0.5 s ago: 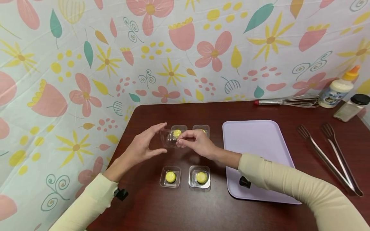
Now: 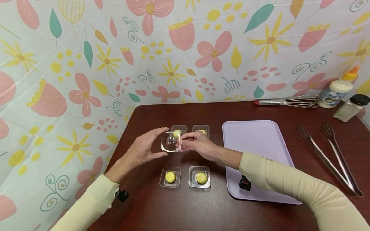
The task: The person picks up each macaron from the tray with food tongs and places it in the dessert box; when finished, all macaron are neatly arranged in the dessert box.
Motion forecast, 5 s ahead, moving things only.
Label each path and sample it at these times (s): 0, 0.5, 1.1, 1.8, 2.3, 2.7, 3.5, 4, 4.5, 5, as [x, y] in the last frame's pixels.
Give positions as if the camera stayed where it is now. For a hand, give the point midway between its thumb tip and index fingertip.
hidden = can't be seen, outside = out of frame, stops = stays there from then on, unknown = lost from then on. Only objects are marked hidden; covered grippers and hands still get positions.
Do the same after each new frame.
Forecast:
clear plastic dome lid: [170, 142] [171, 144] [169, 145] [170, 158] [170, 172] [170, 176] [170, 176] [172, 172] stops
left hand: [173, 142] [173, 145] [173, 145] [172, 160] [174, 171] [174, 177] [175, 178] [177, 173] stops
right hand: [184, 143] [183, 144] [182, 143] [181, 157] [182, 171] [181, 177] [182, 179] [183, 174] [187, 173] [202, 177]

